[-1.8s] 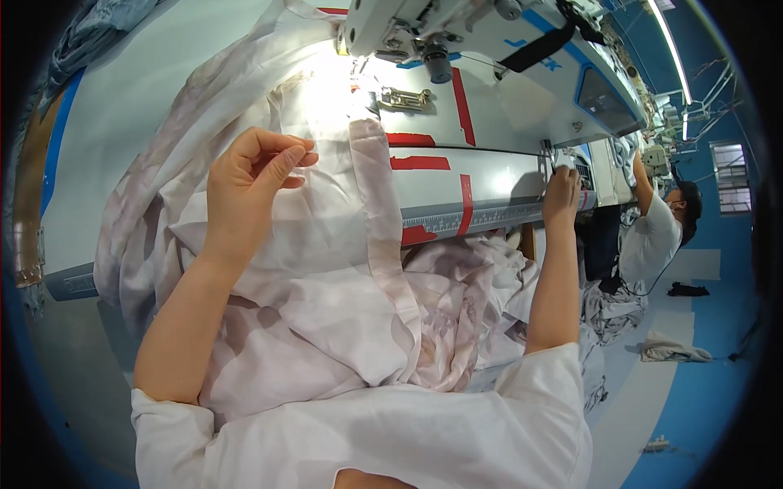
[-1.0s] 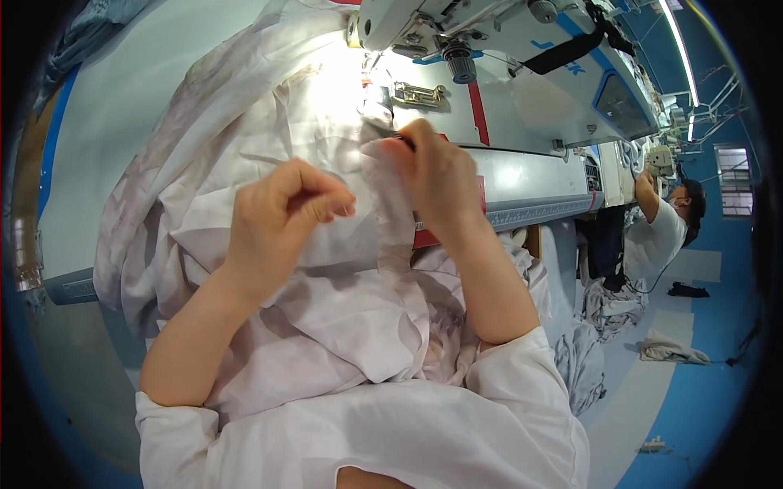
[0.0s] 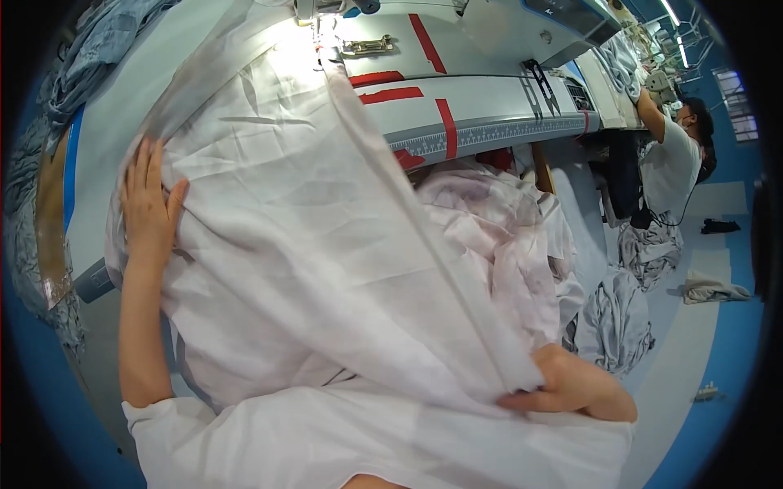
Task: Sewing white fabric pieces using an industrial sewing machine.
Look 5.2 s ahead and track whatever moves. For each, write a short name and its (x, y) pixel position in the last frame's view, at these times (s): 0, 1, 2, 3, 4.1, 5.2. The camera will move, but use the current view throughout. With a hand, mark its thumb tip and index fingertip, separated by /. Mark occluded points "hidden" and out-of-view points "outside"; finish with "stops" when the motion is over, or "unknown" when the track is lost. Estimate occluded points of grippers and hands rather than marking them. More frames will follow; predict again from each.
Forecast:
large white satin fabric: (306, 232) (280, 189) (262, 176) (262, 196) (285, 195) (295, 195)
left hand: (188, 183)/(164, 142) (184, 84)/(159, 70) (184, 56)/(161, 38) (113, 142)/(109, 140) (147, 129)/(125, 113) (324, 116)/(331, 106)
right hand: (502, 413)/(504, 406) (471, 377)/(476, 366) (462, 361)/(473, 348) (470, 373)/(485, 367) (465, 373)/(470, 362) (451, 364)/(448, 354)

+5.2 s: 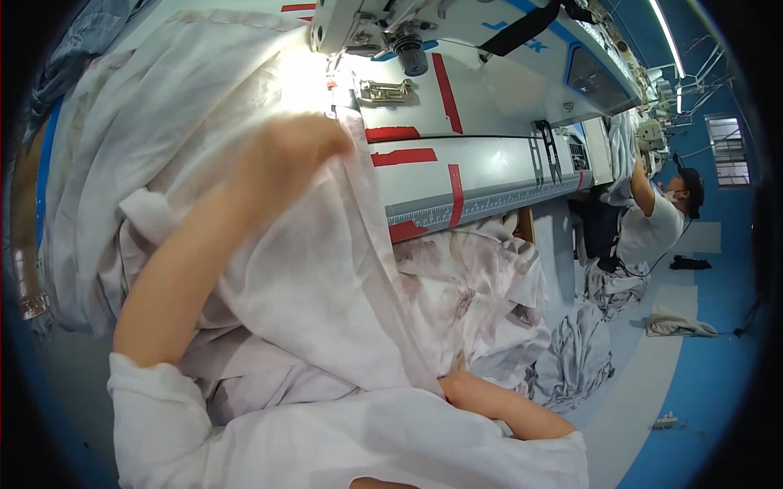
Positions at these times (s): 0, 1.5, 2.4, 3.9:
large white satin fabric: (281, 232) (254, 252) stops
black thread snips: (548, 148) (542, 137) (478, 128) (319, 252)
white thread strand: hidden (271, 239) (277, 249) (293, 270)
left hand: (332, 174)/(341, 164) (254, 270)/(263, 280) (266, 273)/(277, 283) (277, 318)/(290, 314)
right hand: (431, 407)/(427, 397) (542, 145)/(555, 142) (445, 140)/(460, 120) (330, 259)/(347, 233)

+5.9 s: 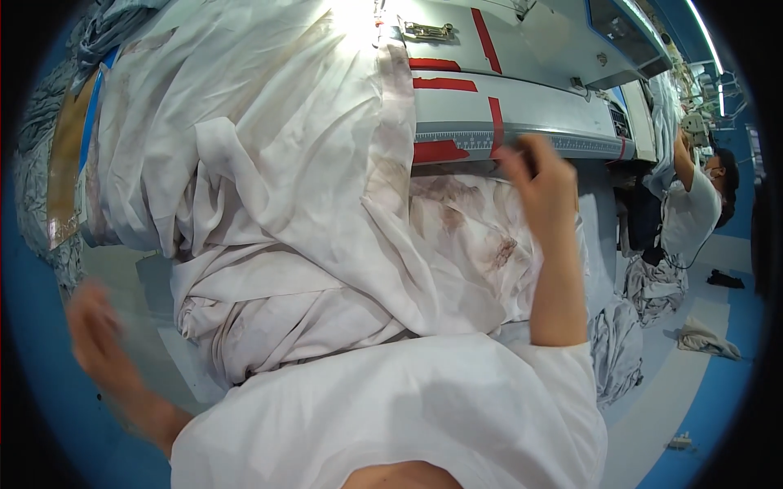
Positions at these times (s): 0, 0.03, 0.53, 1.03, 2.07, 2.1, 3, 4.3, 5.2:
large white satin fabric: (294, 189) (294, 189) (294, 189) (334, 197) (320, 160) (321, 158) (326, 134) (312, 162) (303, 174)
black thread snips: (516, 147) (538, 133) (583, 89) stops
left hand: (109, 336)/(99, 322) (74, 308)/(60, 292) (353, 184)/(358, 146) (285, 110)/(287, 106) (212, 113)/(196, 78) (212, 106)/(197, 73) (229, 27)/(215, 15) (206, 84)/(194, 76) (430, 272)/(408, 279)
right hand: (503, 150)/(517, 143) (523, 135)/(536, 132) (472, 158)/(465, 143) (462, 369)/(471, 360) (434, 322)/(440, 324) (435, 323)/(442, 325) (448, 316)/(456, 318) (462, 333)/(488, 332) (455, 243)/(453, 222)

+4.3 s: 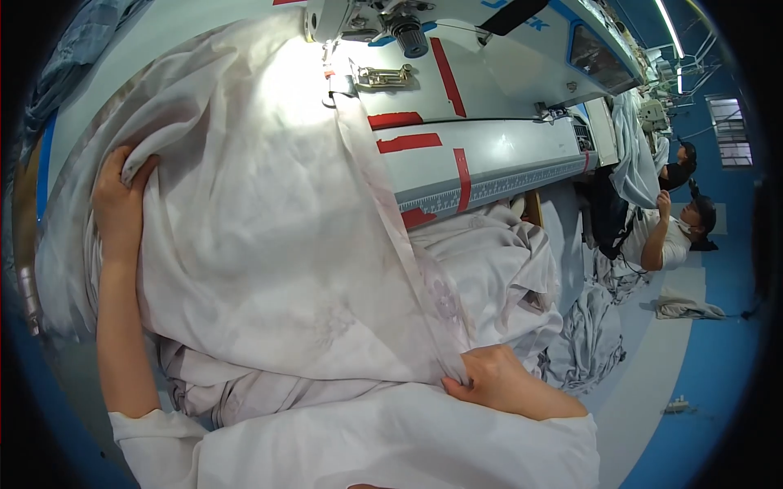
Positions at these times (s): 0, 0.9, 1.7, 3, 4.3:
large white satin fabric: (275, 238) (274, 265) (287, 217) (292, 180) (294, 224)
left hand: (149, 159)/(135, 149) (411, 337)/(389, 342) (154, 137)/(136, 114) (317, 146)/(315, 84) (231, 145)/(237, 81)
right hand: (447, 382)/(471, 377) (431, 309)/(427, 288) (399, 340)/(411, 346) (438, 134)/(440, 118) (443, 362)/(431, 356)

